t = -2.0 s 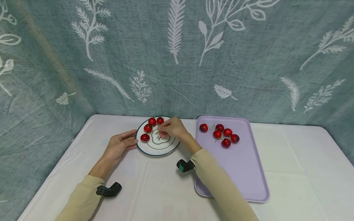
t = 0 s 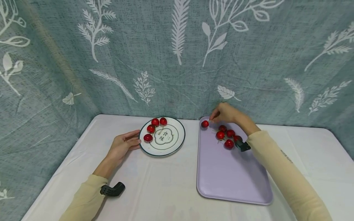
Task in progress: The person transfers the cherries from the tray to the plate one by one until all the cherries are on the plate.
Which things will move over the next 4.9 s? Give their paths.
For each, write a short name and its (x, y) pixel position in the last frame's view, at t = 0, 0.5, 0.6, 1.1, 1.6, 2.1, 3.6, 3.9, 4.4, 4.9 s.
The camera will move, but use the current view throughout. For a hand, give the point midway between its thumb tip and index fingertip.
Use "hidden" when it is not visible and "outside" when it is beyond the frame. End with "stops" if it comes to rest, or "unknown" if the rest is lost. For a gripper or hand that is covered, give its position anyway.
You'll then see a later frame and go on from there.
red cherry with stem: (205, 124) (202, 121) (201, 118) (197, 102) (190, 105) (176, 116) (170, 122) (171, 123) stops
right hand: (203, 121) (201, 118) (200, 117) (196, 105) (186, 110) (173, 120) (165, 128) (164, 129) (168, 128) (188, 126)

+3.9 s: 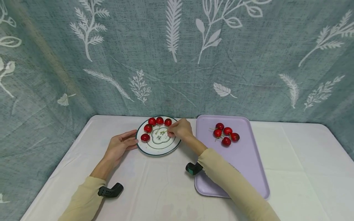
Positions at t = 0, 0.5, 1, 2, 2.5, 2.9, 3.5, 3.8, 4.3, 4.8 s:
red cherry with stem: (226, 142) (226, 142) (226, 142) (228, 142) (230, 148) (231, 150) (210, 144) (198, 135) (191, 121) (178, 125)
right hand: (161, 129) (164, 127) (185, 125) (209, 137) (211, 143) (211, 146) (200, 135) (193, 126) (191, 113) (178, 118)

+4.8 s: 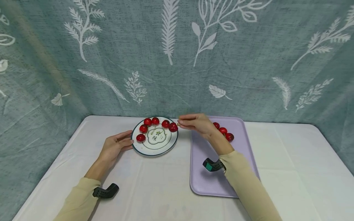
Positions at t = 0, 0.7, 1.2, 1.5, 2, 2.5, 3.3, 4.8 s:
red cherry with stem: (173, 127) (156, 138) (148, 141) (148, 141) (146, 142) stops
right hand: (174, 120) (155, 128) (147, 133) (145, 134) (145, 135) (151, 131) (183, 138) (222, 136)

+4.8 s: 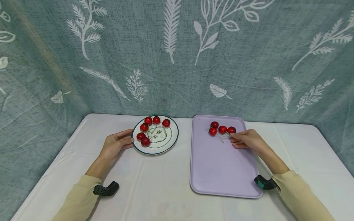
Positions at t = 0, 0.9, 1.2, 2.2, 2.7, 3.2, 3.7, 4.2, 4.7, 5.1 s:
red cherry with stem: (222, 130) (225, 129) (221, 129) (191, 139) (175, 140) (167, 140) (156, 146) (151, 146) (155, 143) (157, 144)
right hand: (222, 136) (222, 133) (221, 131) (192, 133) (177, 132) (168, 132) (157, 138) (149, 135) (149, 132) (155, 129)

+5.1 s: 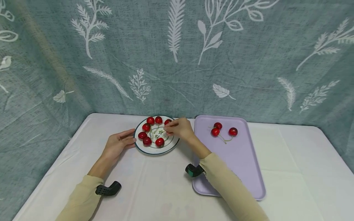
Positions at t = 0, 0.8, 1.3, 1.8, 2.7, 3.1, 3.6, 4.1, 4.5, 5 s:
red cherry with stem: (215, 132) (215, 132) (215, 132) (215, 132) (214, 134) (218, 136) (223, 134) (220, 138) (214, 142) (198, 140)
right hand: (158, 128) (172, 130) (193, 129) (213, 134) (216, 141) (221, 135) (221, 128) (215, 123) (203, 125) (185, 125)

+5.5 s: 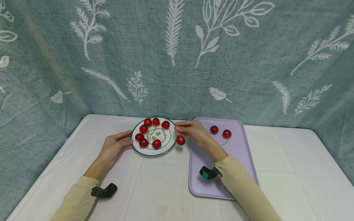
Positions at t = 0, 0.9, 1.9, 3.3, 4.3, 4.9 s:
red cherry with stem: (181, 141) (164, 141) (163, 141) (166, 138) stops
right hand: (169, 126) (156, 126) (153, 126) (200, 118) (221, 139) (219, 139)

